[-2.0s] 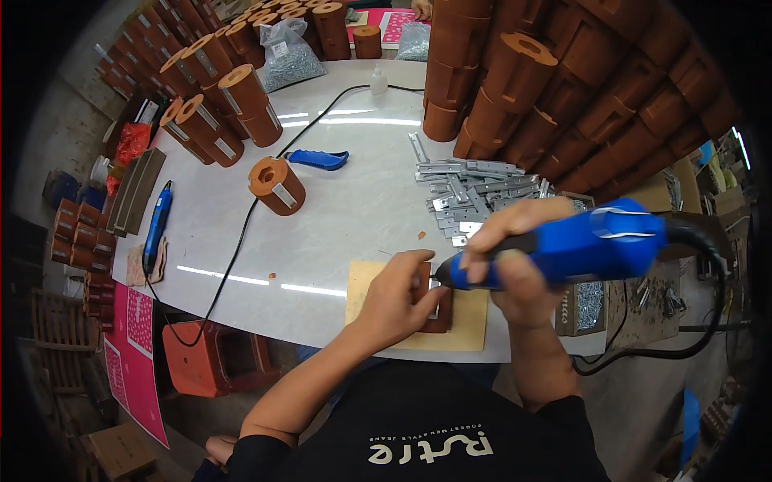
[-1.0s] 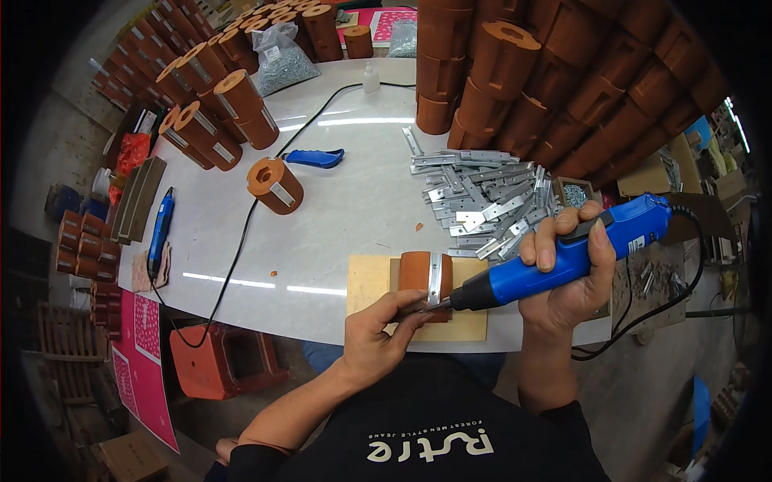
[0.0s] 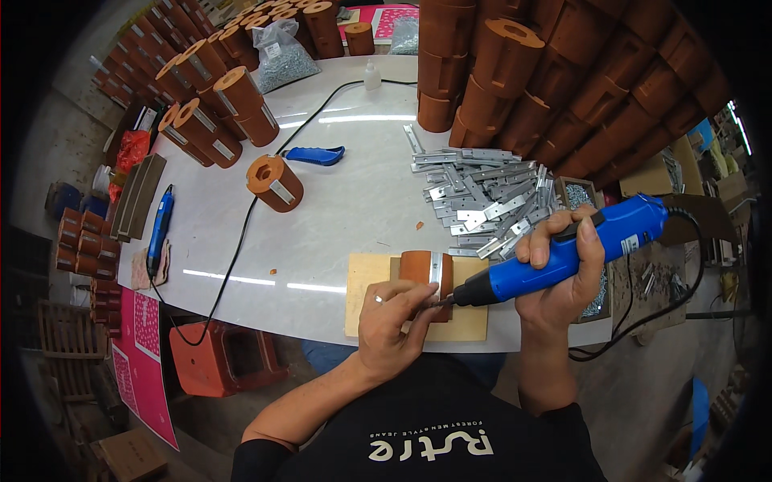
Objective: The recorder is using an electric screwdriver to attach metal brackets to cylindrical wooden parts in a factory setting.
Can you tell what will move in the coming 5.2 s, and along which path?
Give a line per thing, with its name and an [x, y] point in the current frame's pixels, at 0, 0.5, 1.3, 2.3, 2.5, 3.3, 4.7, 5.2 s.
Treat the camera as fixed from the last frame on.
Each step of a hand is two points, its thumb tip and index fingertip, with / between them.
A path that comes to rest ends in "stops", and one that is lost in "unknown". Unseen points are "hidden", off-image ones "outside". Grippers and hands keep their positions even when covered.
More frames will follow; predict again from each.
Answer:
blue electric screwdriver: [562, 255] [570, 268] [560, 285] [553, 293] [584, 287] [524, 282] [664, 304] [665, 313]
brown wooden cylinder: [426, 282] [427, 283] [427, 280] [428, 284] [426, 286] [448, 292] [424, 288] [424, 288]
left hand: [430, 310]/[433, 284] [442, 304]/[442, 276] [441, 300]/[443, 279] [444, 312]/[435, 262] [425, 327]/[407, 246] [436, 328]/[429, 251] [439, 206]/[427, 201] [430, 222]/[427, 217]
right hand: [590, 228]/[579, 210] [558, 258]/[568, 229] [516, 281]/[535, 249] [503, 308]/[523, 262] [591, 291]/[592, 250] [500, 284]/[502, 273] [681, 287]/[679, 280] [686, 299]/[683, 292]

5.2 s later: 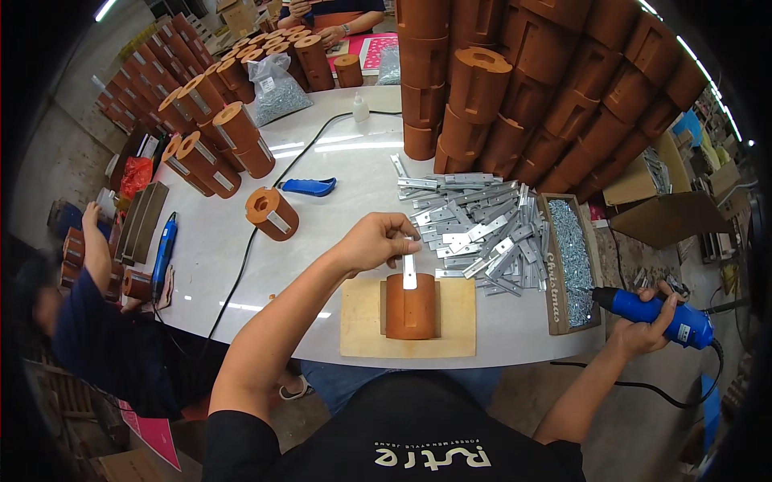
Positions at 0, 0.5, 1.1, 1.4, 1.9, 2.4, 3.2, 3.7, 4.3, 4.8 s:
blue electric screwdriver: [654, 315] [639, 305] [545, 259] [529, 256] [521, 256] [524, 258] [487, 242] [458, 231] [439, 225] [440, 234]
brown wooden cylinder: [411, 306] [411, 306] [411, 306] [411, 306] [411, 306] [411, 306] [419, 314] stops
flat metal bracket: [409, 268] [410, 308] [411, 303] [411, 303] [411, 303] [411, 303] [416, 308] [416, 312] [419, 314] [417, 307]
left hand: [417, 247]/[414, 242] [423, 284]/[419, 254] [391, 295]/[400, 301] [394, 300]/[402, 306] [394, 295]/[399, 311] [397, 294]/[406, 309] [418, 297]/[413, 281] [418, 294]/[413, 289] [419, 294]/[414, 289] [424, 296]/[413, 278]
right hand: [674, 297]/[672, 290] [680, 299]/[676, 281] [598, 227]/[585, 211] [581, 221]/[564, 203] [568, 225]/[554, 203] [566, 230]/[554, 208] [442, 237]/[462, 209] [398, 241]/[409, 214] [373, 253]/[388, 228] [378, 261]/[390, 232]

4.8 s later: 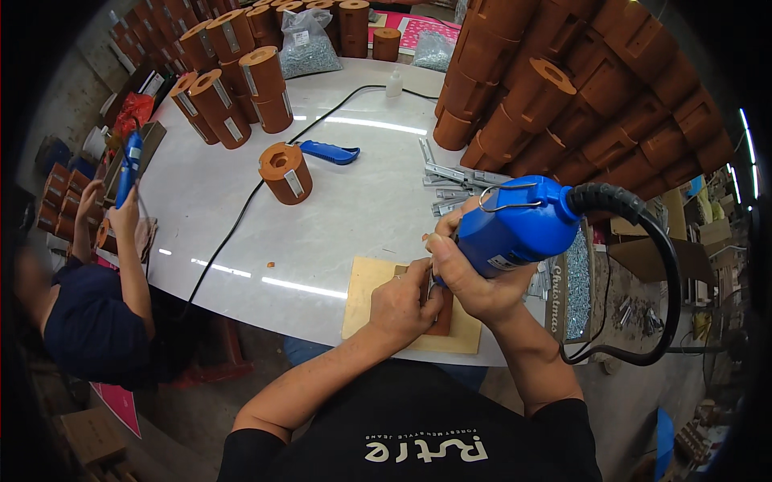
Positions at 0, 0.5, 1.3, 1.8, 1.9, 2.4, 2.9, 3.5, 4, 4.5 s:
blue electric screwdriver: [509, 233] [580, 268] [554, 265] [553, 262] [556, 257] [554, 263] [539, 266] [517, 294] [590, 290] [488, 301]
brown wooden cylinder: [437, 310] [428, 297] [428, 297] [428, 297] [428, 297] [427, 297] [426, 296] [419, 289] [428, 299] [424, 298]
left hand: [441, 288]/[434, 267] [404, 301]/[407, 277] [413, 323]/[419, 306] [420, 323]/[422, 303] [422, 320]/[425, 302] [432, 315]/[439, 286] [434, 317]/[440, 291] [434, 316]/[435, 302] [418, 307]/[413, 283] [432, 318]/[399, 288]
right hand: [433, 247]/[459, 220] [555, 273]/[559, 226] [581, 243]/[568, 222] [576, 234]/[564, 217] [573, 231]/[562, 214] [497, 263]/[515, 231] [455, 275]/[481, 243] [441, 296]/[460, 272] [526, 312]/[538, 257] [464, 304]/[465, 290]

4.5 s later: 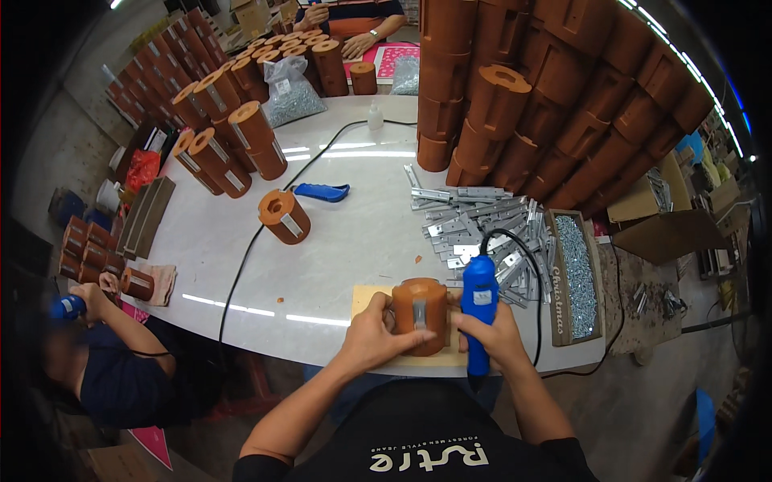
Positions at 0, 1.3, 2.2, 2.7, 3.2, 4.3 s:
blue electric screwdriver: [479, 311] [510, 315] [545, 306] [554, 317] [572, 326] [550, 325]
brown wooden cylinder: [420, 316] [265, 192] [193, 179] stops
brown wooden cylinder: [283, 217] [283, 217] [221, 204] stops
brown wooden cylinder: [498, 101] [498, 101] [498, 101] [496, 99] [439, 235] [425, 321]
flat metal bracket: [420, 316] [277, 198] hidden hidden hidden hidden
left hand: [428, 334]/[397, 309] [298, 212]/[266, 214] [222, 201]/[195, 209] [490, 122]/[459, 95] [429, 221]/[418, 216] [468, 260]/[463, 242]
right hand: [455, 317]/[456, 304] [491, 316]/[493, 299] [526, 304]/[532, 288] [533, 316]/[541, 296] [552, 324]/[560, 305] [527, 328]/[535, 305]

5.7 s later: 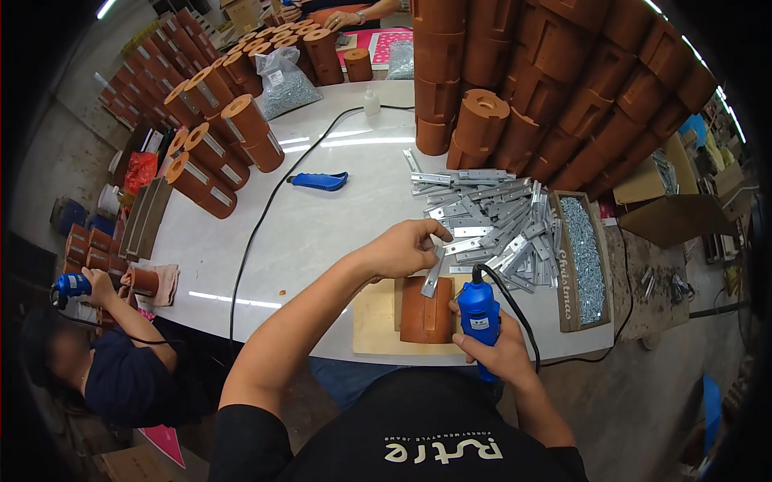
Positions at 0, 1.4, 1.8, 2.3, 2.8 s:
blue electric screwdriver: [480, 325] [562, 280] [557, 273] [560, 277] [565, 274]
flat metal bracket: [433, 272] [420, 304] stops
left hand: [433, 262]/[442, 249] [368, 255]/[430, 274] [421, 311]/[430, 310] [413, 310]/[415, 310] [416, 310]/[420, 308]
right hand: [458, 341]/[460, 309] [595, 270]/[590, 232] [593, 257]/[582, 220] [605, 256]/[596, 222] [609, 256]/[599, 221]

